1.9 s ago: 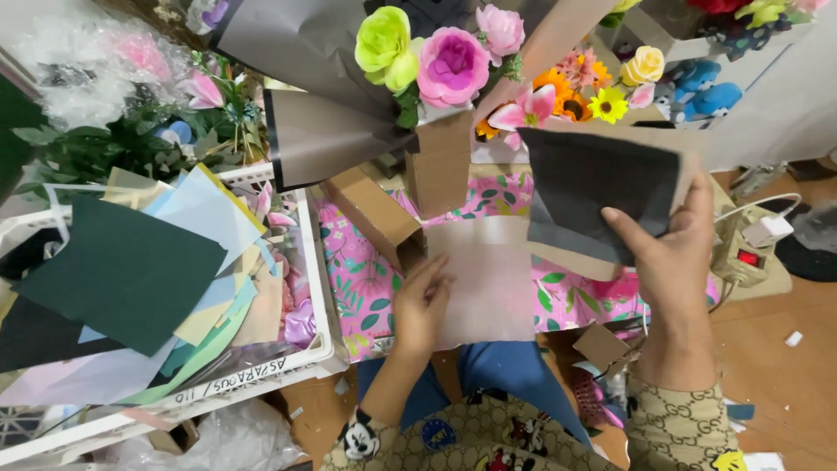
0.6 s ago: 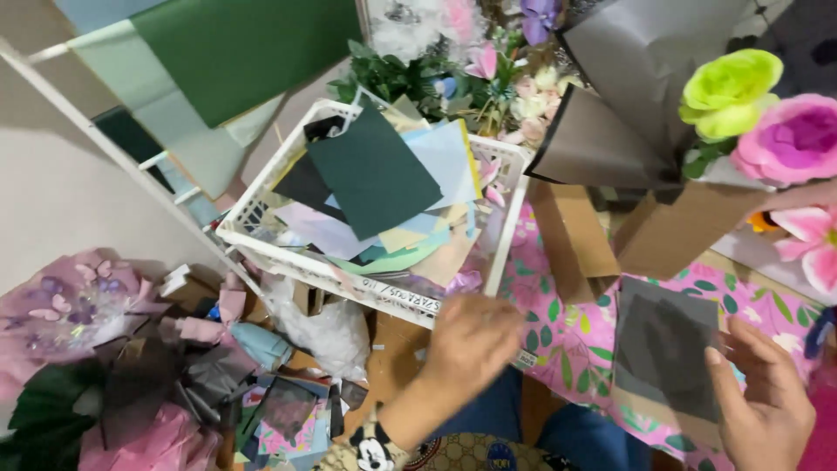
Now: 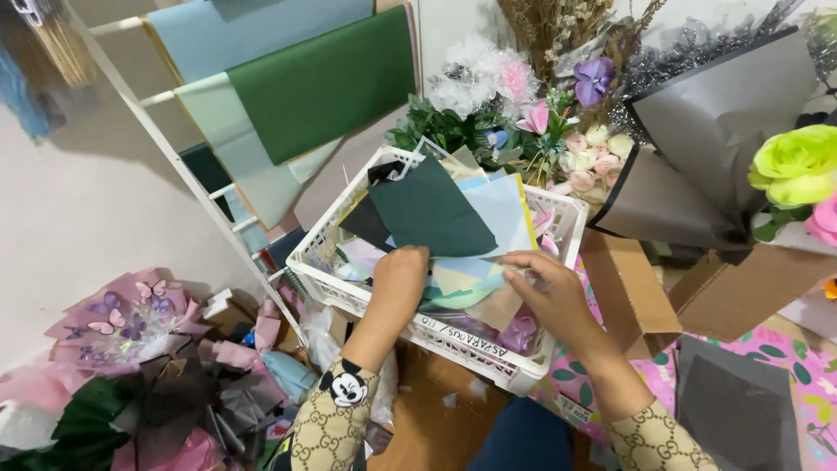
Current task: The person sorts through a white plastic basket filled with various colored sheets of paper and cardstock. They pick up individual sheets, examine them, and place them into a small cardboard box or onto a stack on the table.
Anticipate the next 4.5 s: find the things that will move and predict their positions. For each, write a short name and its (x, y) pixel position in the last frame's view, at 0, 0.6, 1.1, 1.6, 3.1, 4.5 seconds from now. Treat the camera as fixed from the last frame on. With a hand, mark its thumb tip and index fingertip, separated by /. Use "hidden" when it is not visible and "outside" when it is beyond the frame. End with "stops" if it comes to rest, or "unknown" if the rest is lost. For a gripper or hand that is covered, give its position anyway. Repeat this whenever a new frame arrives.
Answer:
bunch of black and gray sheets: (739, 406) (739, 406) (739, 406) (734, 416) (756, 441) (822, 449)
dark green sheet: (432, 212) (571, 360) (645, 427) (592, 424) (746, 412) (734, 358)
bluish white sheet with gold edge: (497, 213) (497, 213) (497, 213) (497, 213) (497, 213) (702, 386)
left hand: (404, 275)/(414, 276) (505, 427)/(497, 369) (597, 451)/(588, 420) (552, 437)/(563, 409) (685, 413)/(704, 372) (699, 440)/(695, 422)
right hand: (506, 272)/(496, 261) (622, 352)/(613, 311) outside/(756, 440) (744, 432)/(781, 430) (766, 451)/(789, 425) outside/(635, 415)

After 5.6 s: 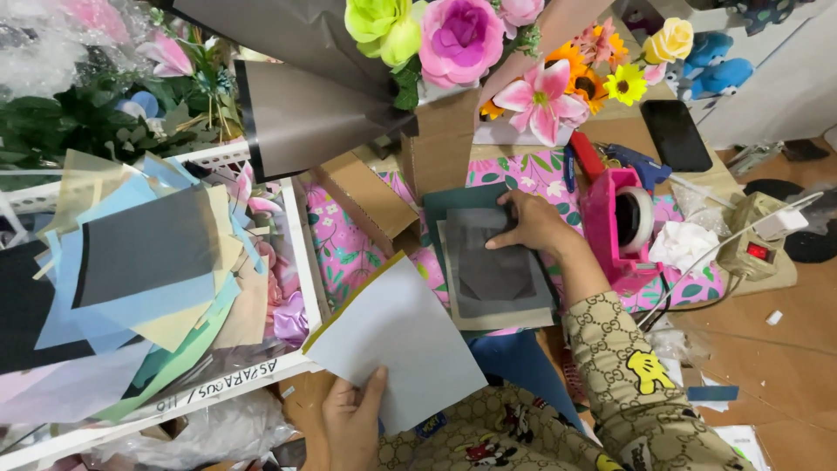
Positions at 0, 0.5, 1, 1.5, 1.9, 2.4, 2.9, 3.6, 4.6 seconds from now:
bunch of black and gray sheets: (494, 264) (492, 268) (597, 172) (501, 264) (501, 255) (505, 267) (505, 267) hidden hidden
bluish white sheet with gold edge: (396, 343) (390, 347) (457, 286) (447, 263) (445, 289) stops
translucent gray sheet with black edge: (146, 246) (146, 246) (146, 246) (146, 246) (146, 246) (161, 257) (186, 276) (494, 262) (502, 244)
blue square sheet: (118, 294) (118, 294) (118, 294) (118, 294) (118, 294) (118, 294) (118, 294) (118, 294) (158, 266)
left hand: (380, 372)/(374, 351) (375, 374)/(367, 352) (424, 307)/(415, 279) (453, 282)/(437, 242) (473, 322)/(478, 299) (246, 283)/(202, 244) (164, 324)/(173, 313) (480, 309)/(486, 306) (229, 296)/(212, 323)
right hand: (489, 249)/(500, 204) (490, 249)/(507, 236) (634, 162)/(656, 145) (506, 241)/(495, 222) (492, 232)/(489, 183) (515, 247)/(506, 222) (519, 227)/(516, 218) (503, 254)/(508, 217) (515, 248)/(516, 223)

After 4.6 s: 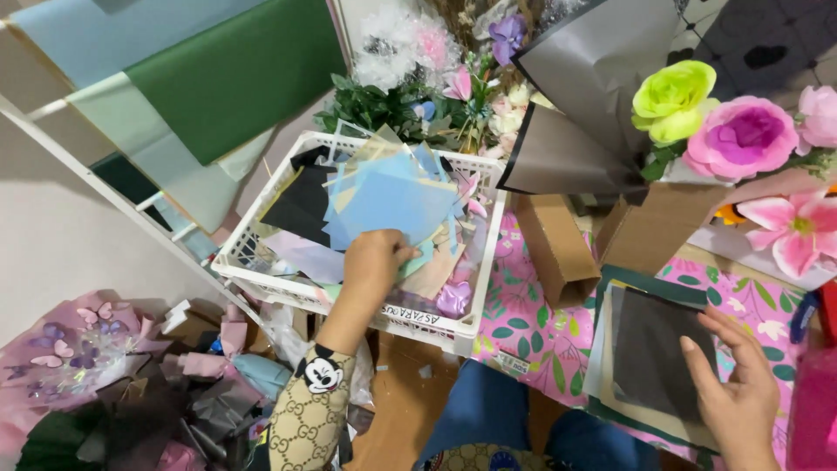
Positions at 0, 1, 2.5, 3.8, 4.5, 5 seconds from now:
blue square sheet: (392, 209) (612, 332) (674, 354) stops
small light blue sheets: (390, 170) (390, 170) (393, 193) (386, 172) (585, 302) (730, 345)
small blue sheet: hidden (393, 187) (378, 184) (346, 175) (499, 299) (563, 319)
left hand: (421, 252)/(401, 263) (635, 420)/(634, 419) (433, 228)/(400, 231) (335, 175)/(337, 166) (495, 297)/(502, 280) (557, 317)/(555, 295)
right hand: (689, 342)/(702, 319) (679, 381)/(712, 334) (717, 331)/(743, 305) (651, 339)/(650, 323) (594, 322)/(578, 299) (745, 367)/(753, 351)

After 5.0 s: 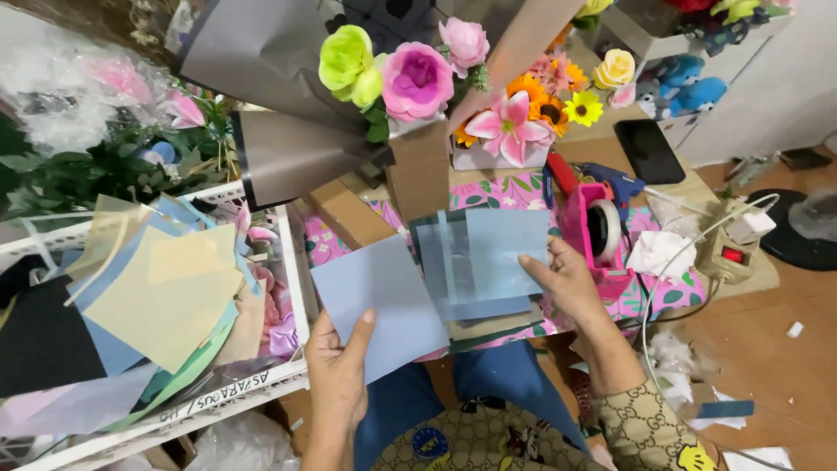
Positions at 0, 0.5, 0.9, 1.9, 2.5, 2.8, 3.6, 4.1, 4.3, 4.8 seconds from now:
small light blue sheets: (497, 255) (458, 246) (446, 237) hidden hidden hidden hidden hidden hidden hidden
small blue sheet: (379, 307) (452, 312) (455, 287) (437, 299) stops
small beige paper rectangle: (192, 255) (192, 255) (192, 255) (231, 255) (242, 250) (396, 330) (302, 446) (319, 467) (284, 461) (183, 463)
beige sheet with clear border: (160, 301) (160, 301) (160, 301) (160, 301) (160, 301) (160, 301) (138, 314) (59, 368) (64, 396) (381, 355)
left hand: (367, 313)/(360, 292) (444, 308)/(433, 288) (456, 312)/(414, 265) (268, 261)/(229, 264) (203, 260)/(192, 239) (370, 346)/(374, 327) (183, 352)/(180, 376) (69, 387)/(68, 361) (141, 415)/(139, 405) (423, 450)/(420, 447)
right hand: (522, 259)/(522, 243) (502, 263)/(512, 231) (494, 267)/(501, 228) (472, 289)/(469, 262) (455, 294)/(448, 271) (417, 346)/(409, 307) (314, 436)/(302, 441) (325, 446)/(298, 457) (317, 468)/(296, 449) (429, 346)/(418, 308)

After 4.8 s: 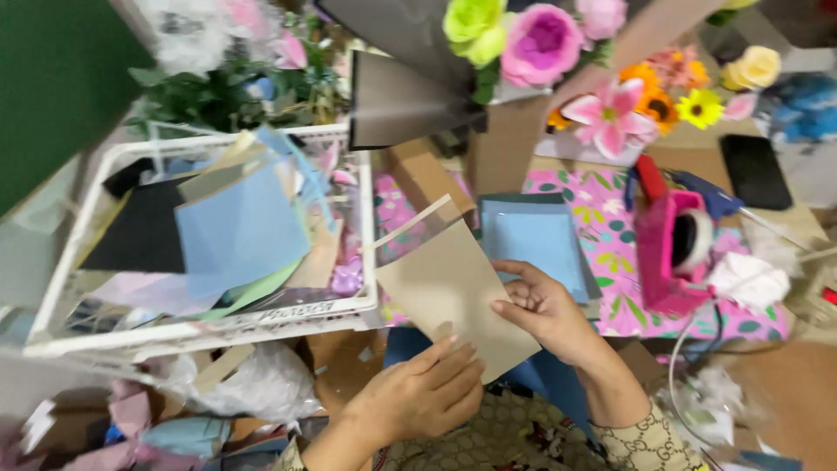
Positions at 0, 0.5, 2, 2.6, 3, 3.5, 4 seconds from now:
bunch of black and gray sheets: hidden hidden (587, 274) (540, 303) (514, 304) stops
small blue sheet: (536, 246) (536, 246) (638, 212) (534, 242) stops
beige sheet with clear border: (454, 294) (555, 257) (466, 304) (542, 321) (544, 321) hidden hidden
blue sheet with clear gold border: (242, 233) (242, 233) (242, 233) (242, 233) (242, 233) (238, 230) (321, 209)
translucent tan sheet: (212, 183) (212, 183) (212, 183) (212, 183) (212, 183) (212, 183) (247, 246)
left hand: (479, 388)/(475, 386) (506, 339)/(508, 322) (441, 315)/(444, 318) (489, 269)/(487, 245) (372, 255)/(369, 253) (276, 279)/(281, 277) (348, 281)/(356, 262)
right hand: (493, 302)/(486, 267) (584, 275)/(587, 256) (637, 229)/(650, 191) (539, 267)/(559, 221) (545, 258)/(594, 198) (541, 263)/(554, 225) (530, 277)/(500, 258)

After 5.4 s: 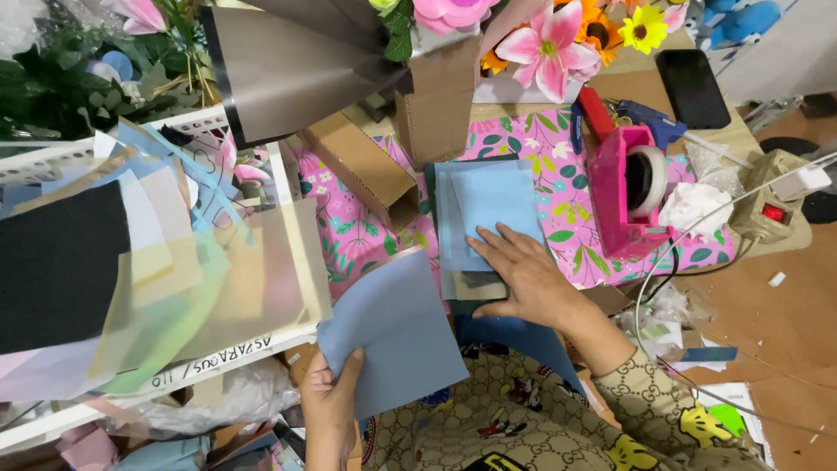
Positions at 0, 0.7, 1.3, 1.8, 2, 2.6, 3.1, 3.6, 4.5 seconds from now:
bunch of black and gray sheets: (476, 281) (566, 186) (522, 245) (487, 292) (487, 292) hidden hidden hidden hidden
blue sheet with clear gold border: (392, 334) (445, 300) (471, 267) (440, 270) (440, 270) hidden hidden hidden hidden
translucent tan sheet: (216, 294) (216, 294) (216, 294) (216, 294) (220, 295) (398, 294) (437, 272) (371, 284) (387, 312)
left hand: (359, 351)/(353, 328) (409, 313)/(400, 284) (467, 229)/(448, 201) (427, 292)/(385, 267) (333, 306)/(316, 273) (447, 383)/(461, 369) (432, 363)/(391, 304) (381, 322)/(335, 293) (365, 346)/(332, 309)
right hand: (475, 319)/(469, 239) (586, 211)/(587, 201) (515, 265)/(491, 242) (495, 316)/(477, 247) (482, 301)/(465, 251) (481, 267)/(439, 242) (470, 284)/(456, 247) (482, 339)/(476, 242) (490, 273)/(473, 239)

